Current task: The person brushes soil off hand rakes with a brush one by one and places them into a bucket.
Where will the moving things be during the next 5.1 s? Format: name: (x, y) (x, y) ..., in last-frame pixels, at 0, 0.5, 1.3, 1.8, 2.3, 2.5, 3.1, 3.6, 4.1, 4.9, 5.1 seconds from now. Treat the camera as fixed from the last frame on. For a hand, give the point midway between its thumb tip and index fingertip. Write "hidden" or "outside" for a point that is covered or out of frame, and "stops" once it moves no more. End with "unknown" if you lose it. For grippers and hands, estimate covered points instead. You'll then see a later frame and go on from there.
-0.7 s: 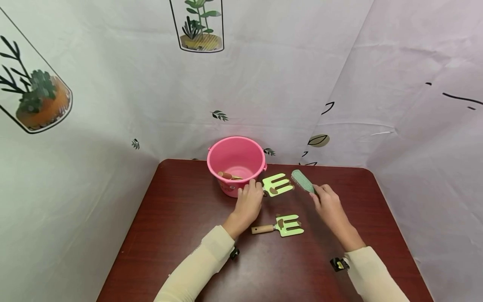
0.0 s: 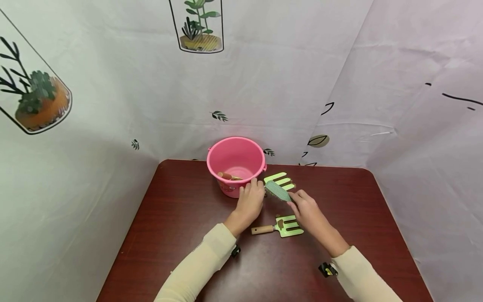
green hand rake: (275, 180) (273, 180) (271, 186) (272, 185) (271, 183) (270, 180) (272, 171) stops
pale green scrub brush: (280, 193) (282, 192) (294, 186) (306, 183) (291, 183) (288, 183) (284, 180) (285, 176) (290, 174) (304, 168) (295, 170)
left hand: (256, 193) (256, 194) (253, 193) (253, 193) (255, 190) (256, 188) (257, 180) (256, 176) (254, 176) stops
right hand: (287, 200) (287, 199) (301, 194) (312, 190) (298, 192) (294, 191) (291, 188) (293, 183) (298, 180) (311, 175) (302, 177)

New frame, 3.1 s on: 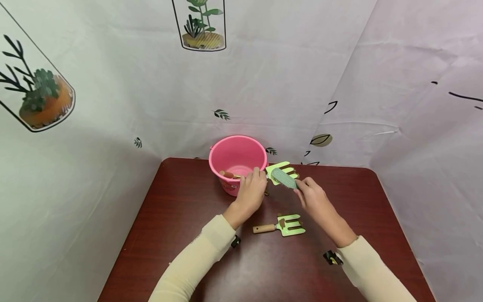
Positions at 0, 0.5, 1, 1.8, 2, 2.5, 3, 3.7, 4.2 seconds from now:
pale green scrub brush: (286, 180) (287, 175) (293, 173) (306, 167) (297, 169) (281, 176) (287, 174) (300, 171) (306, 168)
right hand: (294, 187) (296, 182) (300, 180) (313, 175) (304, 177) (289, 183) (295, 180) (307, 178) (313, 176)

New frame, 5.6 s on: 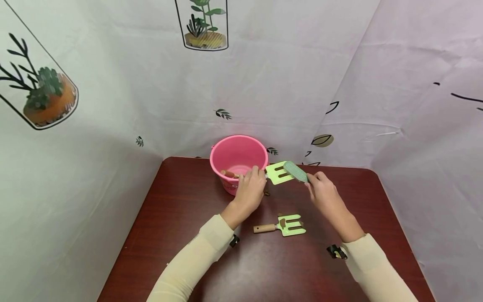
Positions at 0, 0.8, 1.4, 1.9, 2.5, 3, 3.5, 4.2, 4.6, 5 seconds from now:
pale green scrub brush: (298, 174) (310, 177) (307, 169) (289, 173) (289, 175) (298, 173) (306, 171) (294, 173) (282, 178) (283, 177)
right hand: (306, 180) (317, 183) (315, 177) (296, 180) (296, 182) (306, 179) (314, 178) (302, 180) (290, 186) (291, 184)

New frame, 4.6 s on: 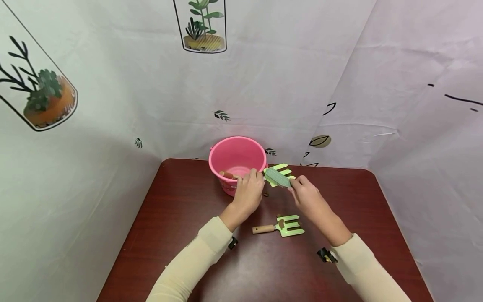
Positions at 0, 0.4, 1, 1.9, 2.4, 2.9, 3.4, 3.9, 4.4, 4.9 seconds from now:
pale green scrub brush: (280, 179) (282, 178) (294, 173) (311, 177) (313, 175) (318, 173) (316, 170) (301, 172) (288, 178) (281, 179)
right hand: (288, 187) (290, 184) (301, 180) (320, 185) (323, 183) (327, 181) (325, 180) (309, 181) (295, 186) (289, 187)

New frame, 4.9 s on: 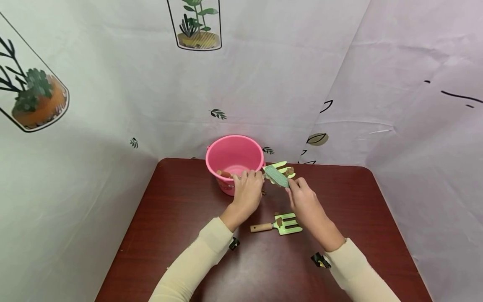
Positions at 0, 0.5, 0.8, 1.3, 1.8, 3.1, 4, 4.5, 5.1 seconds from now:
pale green scrub brush: (278, 178) (287, 175) (290, 175) (297, 172) (304, 173) (275, 176) (278, 176) (289, 174) (302, 171)
right hand: (286, 186) (294, 182) (297, 182) (304, 180) (312, 180) (282, 184) (285, 184) (296, 182) (310, 179)

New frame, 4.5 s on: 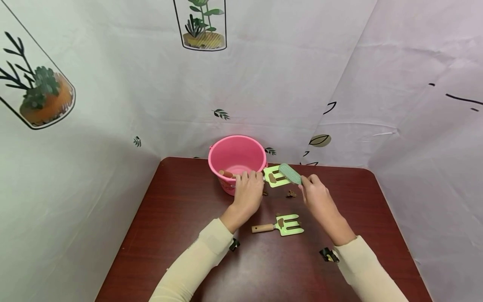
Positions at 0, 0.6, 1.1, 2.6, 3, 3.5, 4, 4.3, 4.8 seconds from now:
pale green scrub brush: (292, 175) (305, 172) (291, 171) (283, 176) (286, 175) (296, 172) (309, 170) (304, 169) (285, 175)
right hand: (299, 183) (312, 180) (298, 179) (291, 183) (294, 182) (304, 180) (316, 178) (311, 177) (292, 183)

